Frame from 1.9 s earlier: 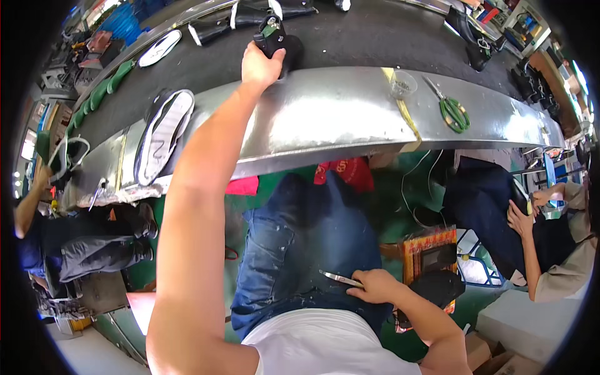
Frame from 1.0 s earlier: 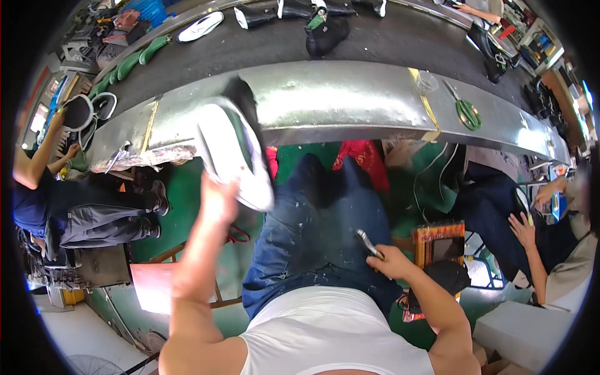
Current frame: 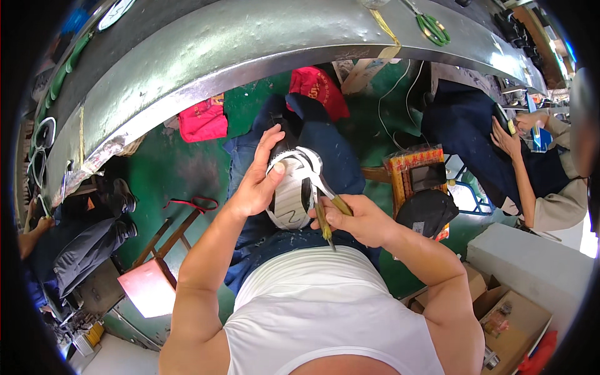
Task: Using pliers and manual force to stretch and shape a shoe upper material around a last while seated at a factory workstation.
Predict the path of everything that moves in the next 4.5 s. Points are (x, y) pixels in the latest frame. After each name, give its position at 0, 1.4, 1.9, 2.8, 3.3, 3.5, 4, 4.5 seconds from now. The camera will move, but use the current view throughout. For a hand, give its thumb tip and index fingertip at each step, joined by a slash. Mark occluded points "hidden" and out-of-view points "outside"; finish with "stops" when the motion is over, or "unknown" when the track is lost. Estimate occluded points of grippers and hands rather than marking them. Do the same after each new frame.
metal lasting pliers: (324, 199) (310, 141) (330, 154) (373, 168) (341, 198) (340, 194) (342, 195) (343, 189)
black shoe with white insole marked 2: (292, 186) (292, 181) (299, 177) (298, 188) (319, 182) (317, 183) (323, 185) (322, 184)
left hand: (285, 166)/(283, 135) (288, 149)/(287, 127) (283, 202)/(280, 164) (312, 137)/(292, 107) (304, 181)/(296, 168) (301, 179)/(295, 170) (305, 196)/(304, 192) (298, 180)/(297, 164)
right hand: (326, 214)/(314, 212) (314, 165)/(322, 167) (312, 184)/(326, 171) (365, 182)/(362, 179) (345, 207)/(336, 210) (341, 205)/(339, 206) (361, 215)/(358, 200) (369, 204)/(378, 194)

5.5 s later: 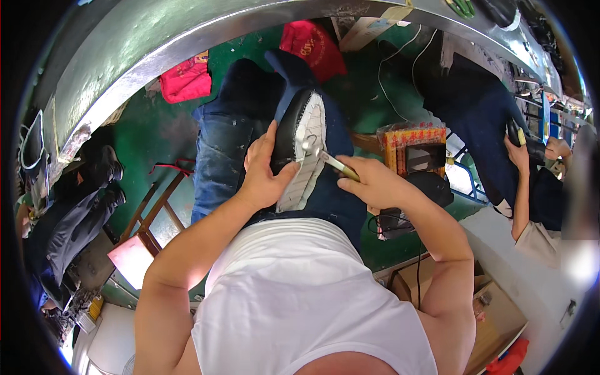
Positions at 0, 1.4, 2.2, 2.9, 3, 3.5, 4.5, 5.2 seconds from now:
metal lasting pliers: (334, 163) (306, 155) (344, 161) (301, 90) (331, 103) (305, 172) (292, 163) (292, 138)
black shoe with white insole marked 2: (301, 150) (296, 149) (284, 142) (258, 164) (270, 145) (287, 149) (282, 147) (277, 150)
left hand: (293, 169)/(273, 122) (289, 157)/(264, 121) (280, 99)/(290, 98) (266, 190)/(254, 153) (273, 169)/(259, 143) (291, 174)/(261, 139) (247, 135)/(262, 130) (263, 146)/(252, 122)
right hand: (343, 174)/(341, 151) (314, 171)/(326, 168) (345, 164)/(335, 176) (297, 118)/(300, 117) (317, 137)/(319, 122) (326, 183)/(315, 159) (303, 184)/(307, 174) (308, 154)/(311, 145)

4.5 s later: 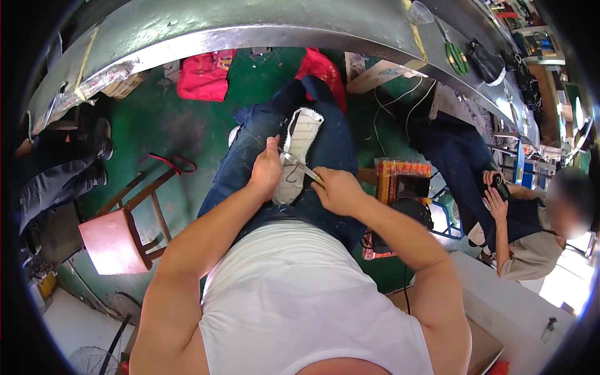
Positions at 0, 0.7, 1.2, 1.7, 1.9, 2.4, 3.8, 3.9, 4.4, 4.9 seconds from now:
metal lasting pliers: (306, 170) (310, 147) (312, 121) (304, 159) (330, 148) (344, 129) (357, 24) (359, 25) (360, 35) (360, 49)
black shoe with white insole marked 2: (296, 156) (295, 155) (293, 158) (296, 157) (293, 156) (303, 140) outside outside outside outside
left hand: (270, 137)/(279, 139) (284, 149)/(277, 127) (293, 159)/(295, 132) (284, 168)/(266, 143) (296, 144)/(270, 135) (282, 170)/(279, 120) outside outside outside outside
right hand: (312, 189)/(316, 182) (321, 164)/(324, 157) (320, 139)/(324, 143) (312, 173)/(322, 174) (326, 158)/(327, 170) (326, 146)/(321, 132) (365, 33)/(378, 25) (364, 36)/(378, 24) (364, 46)/(377, 31) (372, 65)/(378, 38)

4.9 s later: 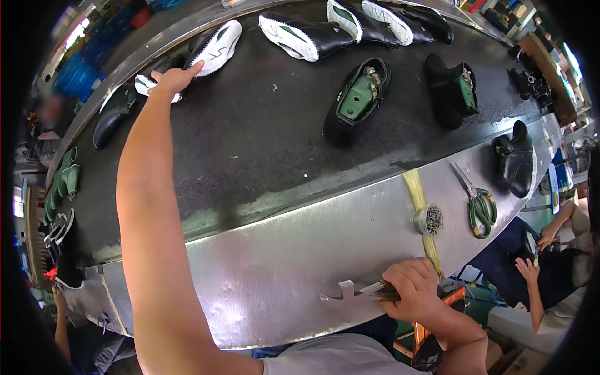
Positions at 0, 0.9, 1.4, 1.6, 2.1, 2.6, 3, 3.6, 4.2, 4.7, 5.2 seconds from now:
metal lasting pliers: (367, 292) (346, 325) (349, 352) (354, 348) (354, 328) (323, 320) (338, 342) (355, 359) (356, 364) (353, 359) (352, 357)
black shoe with zigzag-marked white insole: (212, 51) (176, 307) (183, 290) (177, 315) (332, 366) (332, 372) outside (330, 371) (334, 373) outside outside
black shoe with white insole: (159, 80) (129, 307) (136, 313) (138, 316) (144, 322) stops
left hand: (201, 64)/(177, 76) (160, 338)/(145, 328) (200, 269)/(163, 217) (181, 286)/(166, 236) (335, 350)/(317, 318) (316, 355)/(319, 327) (326, 356)/(337, 355) (330, 352)/(327, 320) (330, 349)/(327, 325) (327, 356)/(326, 341) (330, 351)/(329, 330)
right hand: (383, 297)/(385, 276) (354, 335)/(363, 322) (354, 361)/(360, 348) (357, 358)/(365, 344) (349, 344)/(350, 331) (335, 343)/(340, 325) (340, 361)/(344, 350) (354, 372)/(349, 366) (353, 374)/(351, 373) (352, 369)/(356, 362) (356, 369)/(363, 363)

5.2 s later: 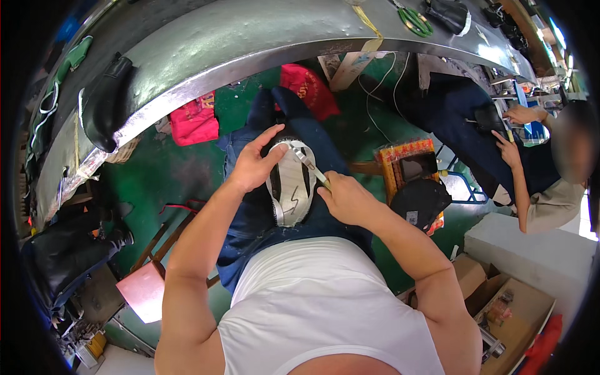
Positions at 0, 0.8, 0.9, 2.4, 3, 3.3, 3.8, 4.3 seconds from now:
metal lasting pliers: (313, 169) (324, 163) (332, 169) (310, 157) (308, 135) (307, 155) (312, 181) (352, 170)
black shoe with zigzag-marked white insole: (291, 182) (294, 176) (296, 175) (300, 165) (300, 168) (302, 170) (302, 170) (287, 145)
left hand: (286, 151)/(284, 128) (278, 188)/(276, 161) (283, 196)/(276, 160) (280, 167)/(273, 156) (293, 176)/(293, 152) (297, 185)/(295, 160) (291, 188)/(273, 166) (266, 172)/(269, 112)
right hand: (320, 189)/(328, 184) (311, 180)/(321, 176) (322, 186)/(327, 182) (330, 168)/(324, 148) (317, 155)/(323, 156) (316, 163)/(324, 164) (319, 190)/(330, 191) (357, 176)/(343, 184)

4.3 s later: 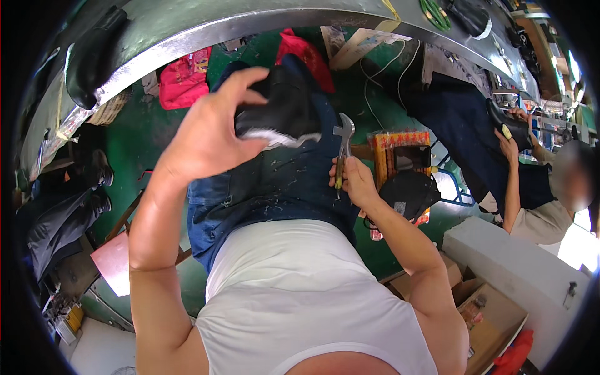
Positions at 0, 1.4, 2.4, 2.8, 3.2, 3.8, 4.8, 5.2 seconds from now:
metal lasting pliers: (343, 150) (325, 139) (300, 154) (309, 140) (305, 148) (296, 108) (325, 154) (330, 156)
black shoe with zigzag-marked white insole: (279, 112) (293, 140) (287, 138) (291, 137) (291, 137) (290, 142) (282, 132) (245, 44)
left hand: (253, 141)/(265, 74) (278, 153)/(271, 135) (267, 136)/(269, 122) (284, 140)/(262, 114) (279, 144)/(271, 109) (285, 149)/(291, 119) (280, 132)/(269, 116) (198, 42)/(253, 32)
right hand: (349, 157)/(332, 164) (330, 161)/(330, 158) (311, 174)/(316, 166) (329, 154)/(332, 140) (300, 157)/(301, 167) (309, 121)/(321, 135) (324, 167)/(326, 173) (333, 156)/(329, 169)

